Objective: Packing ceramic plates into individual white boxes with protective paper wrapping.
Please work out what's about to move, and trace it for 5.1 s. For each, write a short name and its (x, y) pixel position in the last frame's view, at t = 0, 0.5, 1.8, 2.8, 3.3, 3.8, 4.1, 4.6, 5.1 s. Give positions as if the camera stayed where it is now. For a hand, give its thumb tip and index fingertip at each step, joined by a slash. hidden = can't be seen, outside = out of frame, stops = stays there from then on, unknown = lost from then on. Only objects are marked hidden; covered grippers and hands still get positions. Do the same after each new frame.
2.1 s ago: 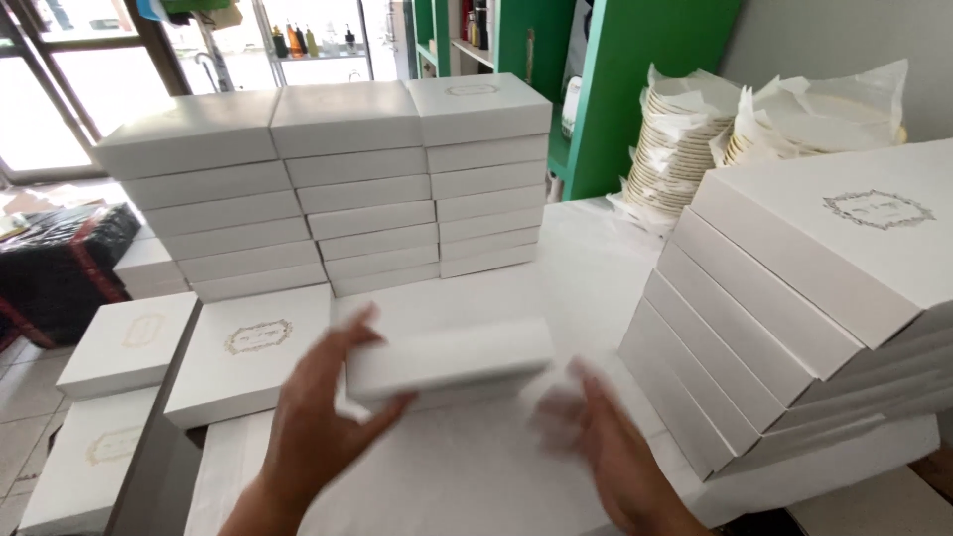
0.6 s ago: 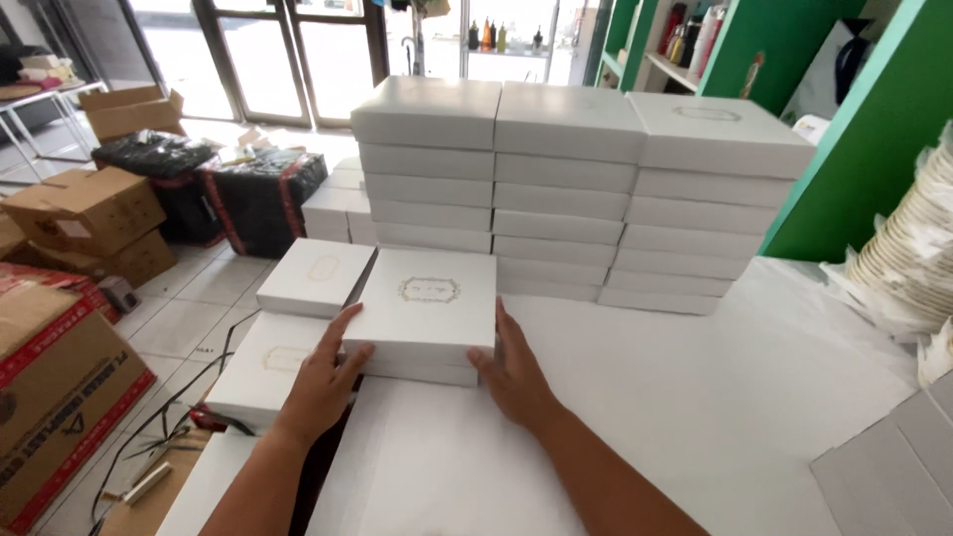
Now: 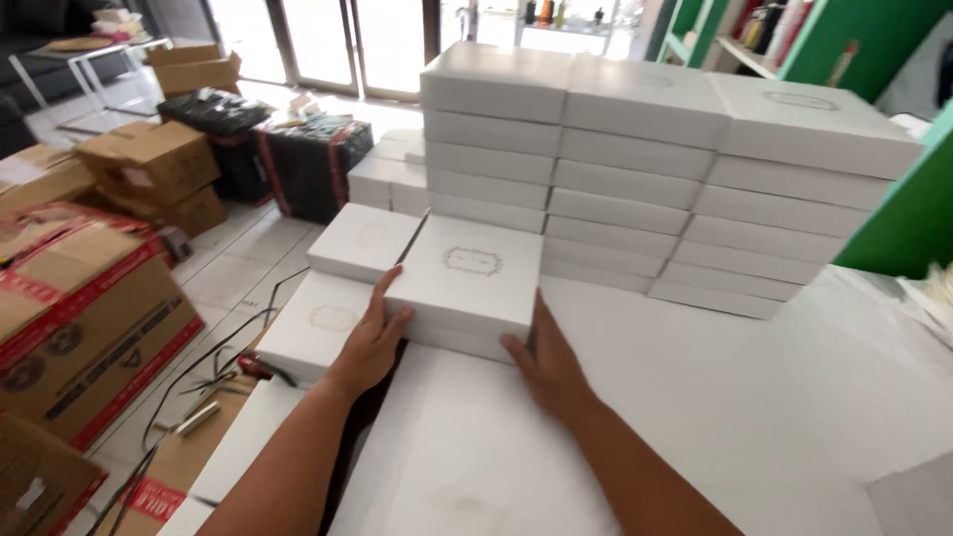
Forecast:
short stack of white gift boxes: (322, 325) (322, 325) (322, 325) (315, 322) (326, 327) (322, 325) (311, 338) (322, 325) (278, 301)
left hand: (407, 306)/(399, 267) (182, 277)/(201, 270) (224, 373)/(238, 368) (270, 320)/(290, 343) (270, 310)/(293, 355) (277, 349)/(280, 354) (274, 389)/(290, 369) (282, 362)/(283, 357) (235, 341)/(250, 335)
right hand: (496, 327)/(533, 284) (570, 316)/(552, 297) (555, 309)/(543, 295) (560, 318)/(545, 301) stops

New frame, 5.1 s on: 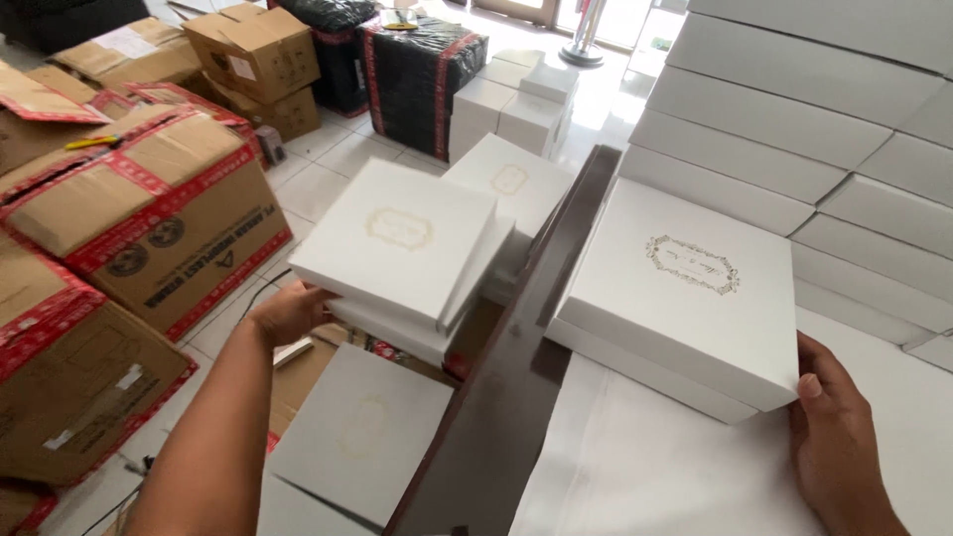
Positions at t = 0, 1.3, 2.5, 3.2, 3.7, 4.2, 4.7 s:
short stack of white gift boxes: (399, 253) outside hidden hidden hidden (229, 515) (229, 515)
taller stack of white gift boxes: (509, 194) (509, 194) (509, 194) (508, 211) (480, 196) (420, 217) (371, 370)
white gift box with gold emblem and end flap: (509, 179) (509, 179) (509, 179) (514, 182) (486, 164) (430, 164) (383, 307)
left hand: (341, 287)/(354, 278) outside (430, 238)/(428, 240) (455, 255)/(441, 246) (423, 245)/(412, 226) (331, 262)/(337, 236) (274, 405)/(293, 371)
right hand: (806, 372)/(781, 331) (789, 348)/(769, 317) (822, 384)/(771, 339) (819, 395)/(780, 345) (804, 388)/(770, 340) (793, 383)/(768, 336) (797, 374)/(773, 332)

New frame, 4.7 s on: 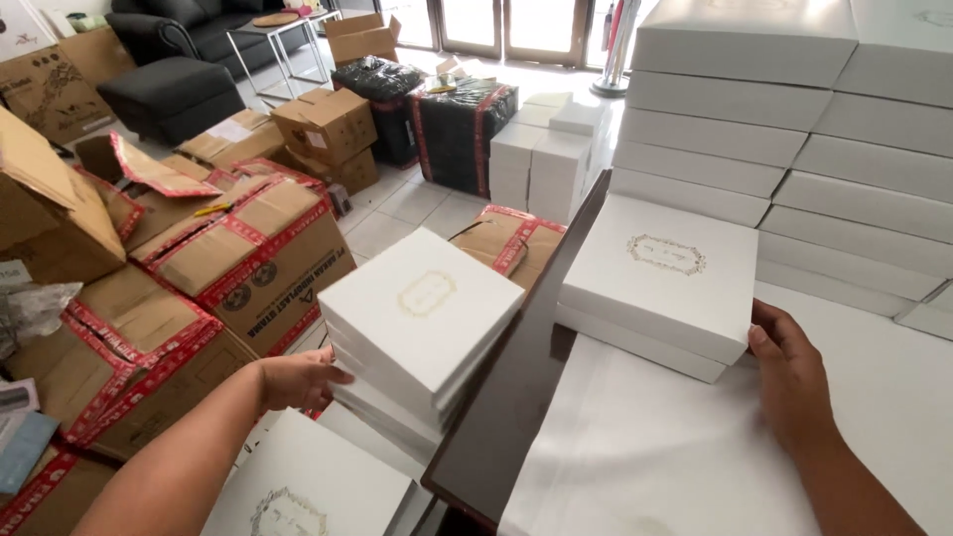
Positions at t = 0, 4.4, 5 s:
left hand: (352, 381)/(363, 362) (848, 481)/(858, 493) (801, 333)/(857, 352)

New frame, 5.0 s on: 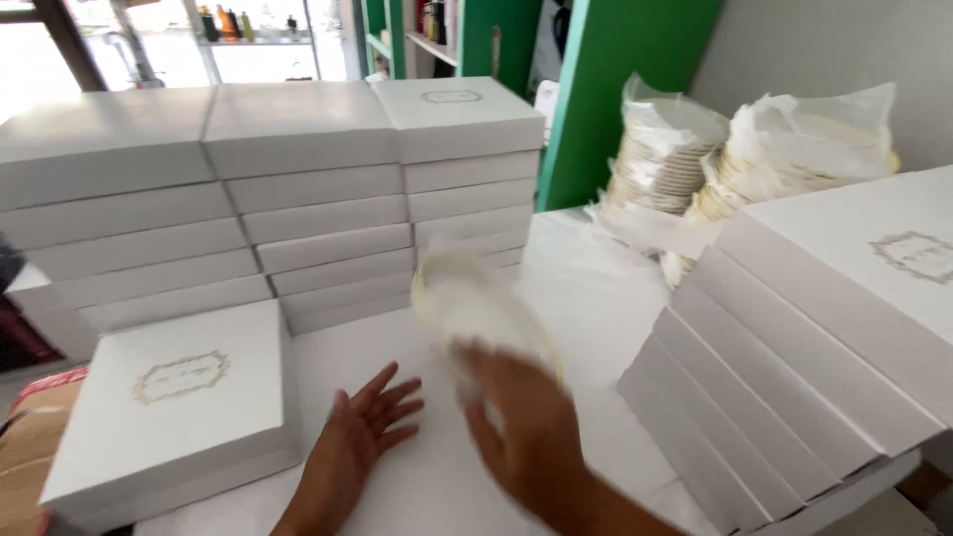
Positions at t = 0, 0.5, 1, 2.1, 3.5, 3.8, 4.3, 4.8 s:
white ceramic plate with yellow rim: (484, 320) (440, 501) (423, 515) (474, 505) (439, 508) (434, 519) outside outside
white ceramic plate with yellow rim: (488, 326) (441, 507) (424, 522) (424, 530) outside outside outside outside
left hand: (344, 389)/(398, 368) (371, 464)/(417, 450) (352, 480)/(395, 445) (372, 447)/(401, 462) outside outside (340, 513)/outside (340, 527)/outside

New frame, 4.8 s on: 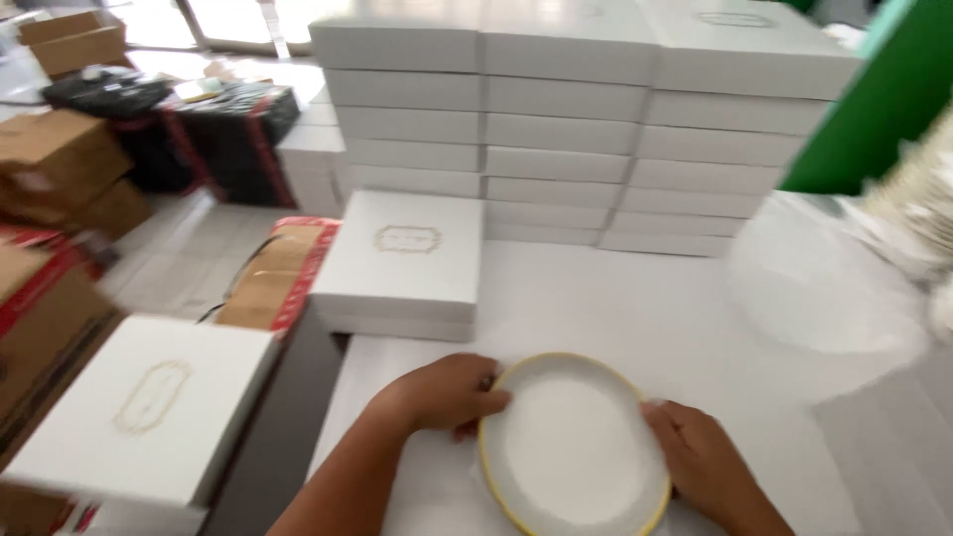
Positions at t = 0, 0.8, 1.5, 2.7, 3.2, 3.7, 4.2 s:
white gift box with gold emblem and end flap: (149, 399) (122, 423) (45, 343) (621, 281) (630, 291) stops
left hand: (499, 401)/(479, 413) outside/(173, 430) (9, 437)/outside (581, 305)/(539, 236) (596, 324)/(555, 245) (586, 316)/(548, 246) (567, 299)/(552, 291)
right hand: (648, 404)/(638, 444) (664, 372)/(660, 428) (694, 358)/(674, 387) (627, 307)/(638, 273) (622, 323)/(630, 287) (634, 318)/(625, 287) (620, 329)/(628, 293)

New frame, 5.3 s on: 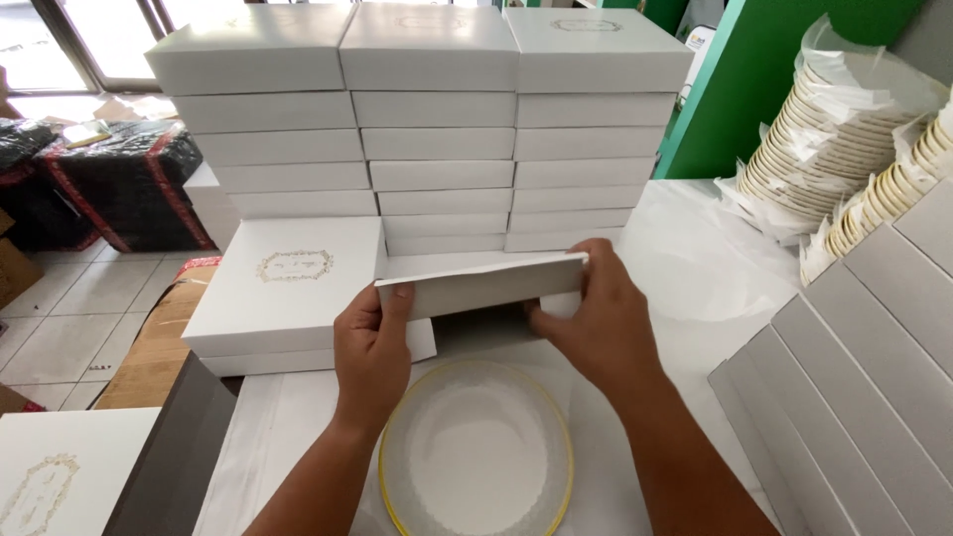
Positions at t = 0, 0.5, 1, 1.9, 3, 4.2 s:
white gift box with gold emblem and end flap: (479, 292) (467, 284) (478, 287) (518, 288) (510, 301) (571, 335)
white ceramic plate with yellow rim: (476, 451) (476, 451) (476, 451) (476, 451) (565, 437) (630, 429)
white ceramic plate with yellow rim: (475, 457) (475, 457) (475, 457) (475, 457) (563, 443) (627, 436)
left hand: (394, 290)/(419, 314) (408, 298)/(409, 306) (449, 315)/(405, 287) (416, 345)/(444, 315) (425, 369)/(441, 365) (534, 478)/(530, 452)
right hand: (528, 315)/(573, 266) (582, 256)/(571, 249) (566, 280)/(544, 269) (609, 269)/(586, 277) (627, 454)/(677, 484) (675, 435)/(665, 437)

